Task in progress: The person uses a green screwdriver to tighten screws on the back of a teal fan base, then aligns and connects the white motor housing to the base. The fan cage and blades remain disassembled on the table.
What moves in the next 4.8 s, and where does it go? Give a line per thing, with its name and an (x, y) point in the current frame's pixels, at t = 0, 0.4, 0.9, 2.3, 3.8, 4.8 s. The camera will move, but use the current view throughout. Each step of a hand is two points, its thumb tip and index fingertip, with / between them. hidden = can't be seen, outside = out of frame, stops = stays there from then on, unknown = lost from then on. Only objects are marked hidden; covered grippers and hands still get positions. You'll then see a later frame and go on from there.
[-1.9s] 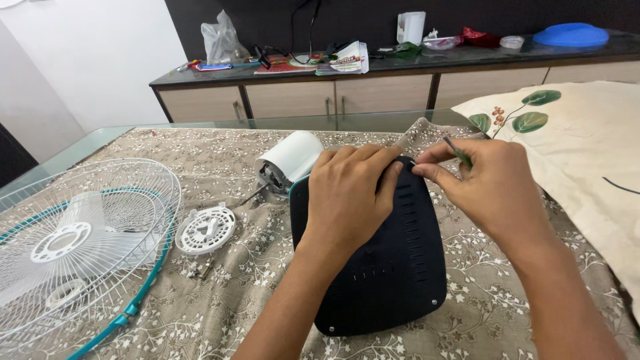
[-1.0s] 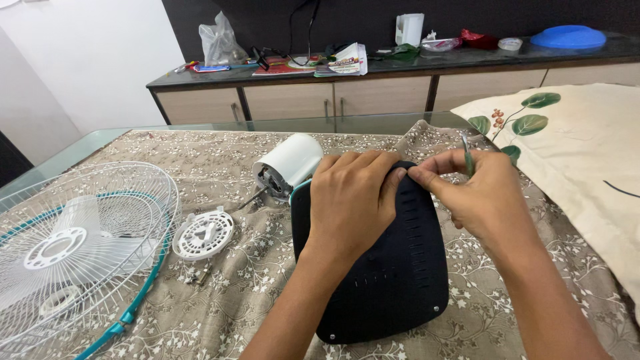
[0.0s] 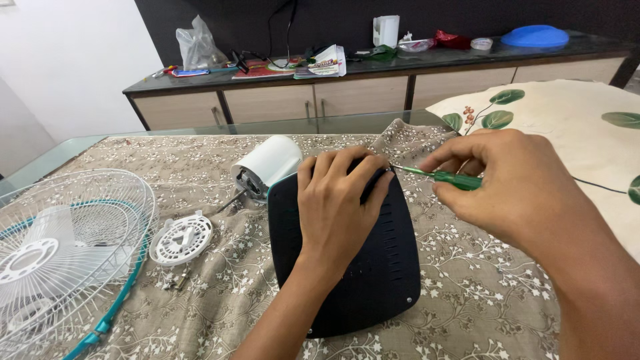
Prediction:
right hand: (440, 192)/(432, 169) (433, 191)/(424, 174) (427, 179)/(419, 159) (415, 180)/(431, 169) (424, 180)/(434, 167) (419, 178)/(437, 168)

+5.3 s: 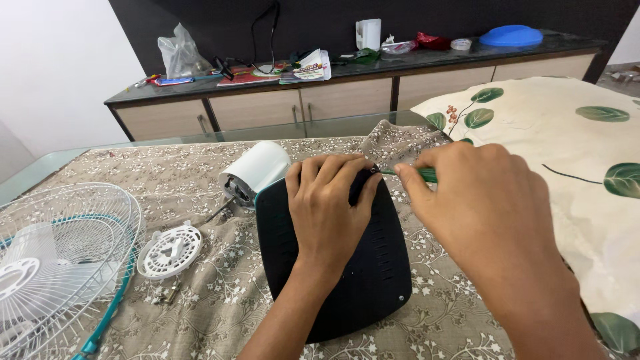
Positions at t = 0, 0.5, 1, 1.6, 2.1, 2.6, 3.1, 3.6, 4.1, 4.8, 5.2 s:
teal fan base with black bottom plate and white motor: (334, 252) (333, 253) (332, 253) (328, 253) (324, 257) (322, 257) stops
green screwdriver: (422, 174) (411, 173) (413, 170) (404, 171) (380, 175) (374, 177) (379, 174) (404, 174) (373, 172) (382, 172) (374, 170)
small silver screw: (375, 169) (373, 169) (372, 170) (367, 171) (366, 176) (364, 177) (363, 175) stops
left hand: (377, 178)/(365, 166) (376, 178)/(363, 167) (376, 181)/(359, 159) (374, 180)/(357, 160) (369, 181)/(350, 159) (369, 183)/(348, 160) (367, 181)/(347, 160) (368, 181)/(347, 161) (365, 181)/(346, 160) stops
right hand: (407, 177)/(424, 177) (405, 186)/(404, 168) (397, 183)/(411, 173) (399, 181)/(399, 167) (421, 184)/(403, 170) (377, 184)/(415, 183) (405, 184)/(402, 170) (387, 178)/(404, 176) (413, 169)/(403, 163) (385, 180)/(405, 171) (412, 178)/(404, 167)

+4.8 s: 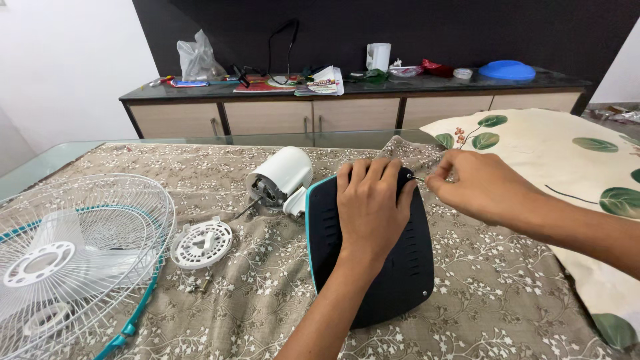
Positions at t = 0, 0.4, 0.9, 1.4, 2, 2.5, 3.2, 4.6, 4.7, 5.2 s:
green screwdriver: (424, 180) (419, 178) (447, 185) (447, 182) (418, 182) (445, 180) (423, 179) (421, 181) (419, 180) (422, 185)
right hand: (428, 187)/(443, 181) (454, 186)/(447, 176) (429, 186)/(440, 192) (441, 196)/(449, 174) (457, 191)/(439, 182) (423, 177)/(435, 180) (464, 180)/(452, 174) (464, 181)/(450, 177) (459, 184)/(443, 176) (426, 186)/(437, 206)

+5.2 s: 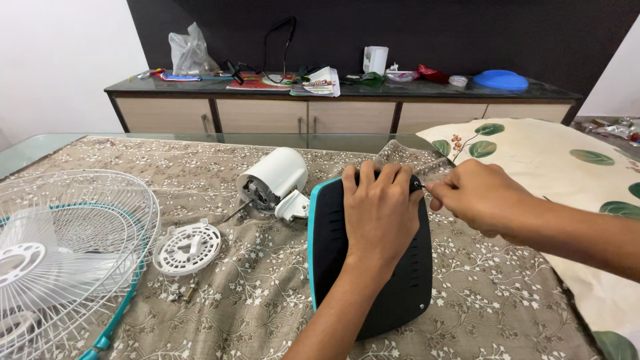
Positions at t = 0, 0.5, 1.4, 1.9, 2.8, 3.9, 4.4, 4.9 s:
teal fan base with black bottom plate and white motor: (370, 256) (374, 254) (379, 252) (389, 257) (378, 259) (374, 258) (393, 258) (392, 261)
green screwdriver: (425, 187) (426, 187) (513, 274) (511, 270) (496, 272) (487, 269) (458, 252) (407, 221)
left hand: (419, 194)/(406, 172) (420, 192)/(406, 169) (423, 188)/(392, 170) (394, 195)/(387, 165) (378, 197)/(354, 175) (339, 234)/(297, 195) (367, 275)/(322, 227) (373, 283)/(319, 226)
right hand: (429, 187)/(440, 209) (435, 189)/(441, 214) (501, 283)/(499, 277) (507, 282)/(501, 276) (484, 281)/(482, 275) (468, 271)/(471, 258) (431, 234)/(429, 215) (379, 214)/(374, 202)

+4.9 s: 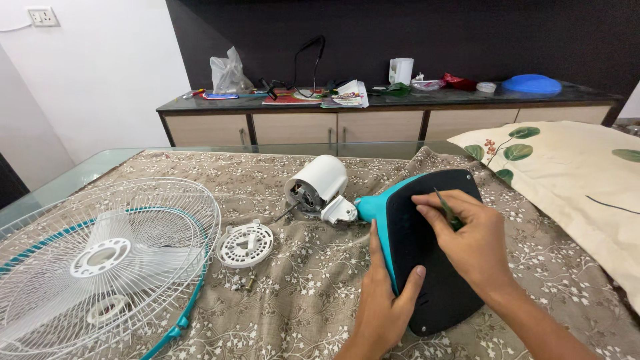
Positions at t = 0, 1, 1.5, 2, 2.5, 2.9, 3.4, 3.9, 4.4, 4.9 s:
green screwdriver: (450, 214) (413, 195) (440, 207) (414, 205) (409, 205) (412, 203) (411, 203) (405, 205) stops
right hand: (423, 209)/(418, 198) (390, 199)/(393, 193) (435, 220)/(441, 202) (431, 222)/(422, 198) (427, 221)/(416, 201) (429, 219)/(419, 198) (429, 217)/(420, 196) (450, 217)/(436, 205) (414, 203)/(432, 212) (418, 219)/(432, 215)

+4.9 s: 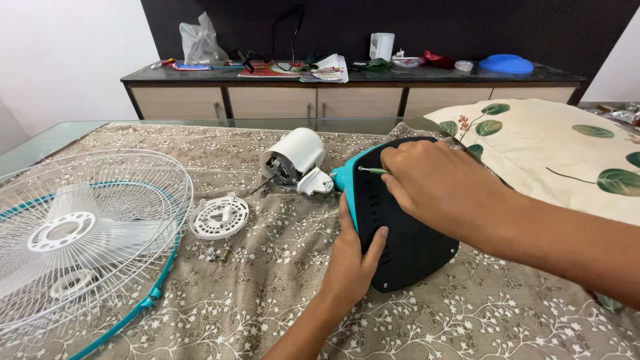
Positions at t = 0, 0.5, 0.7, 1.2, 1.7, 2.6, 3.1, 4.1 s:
green screwdriver: (380, 171) (377, 171) (378, 177) (394, 172) (399, 176) (377, 169) (369, 165) (369, 168)
right hand: (389, 181)/(403, 178) (386, 174)/(399, 188) (381, 172)/(380, 198) (388, 182)/(398, 176) (393, 188)/(401, 176) (384, 158)/(420, 187) (397, 168)/(395, 162) (409, 177)/(386, 153)

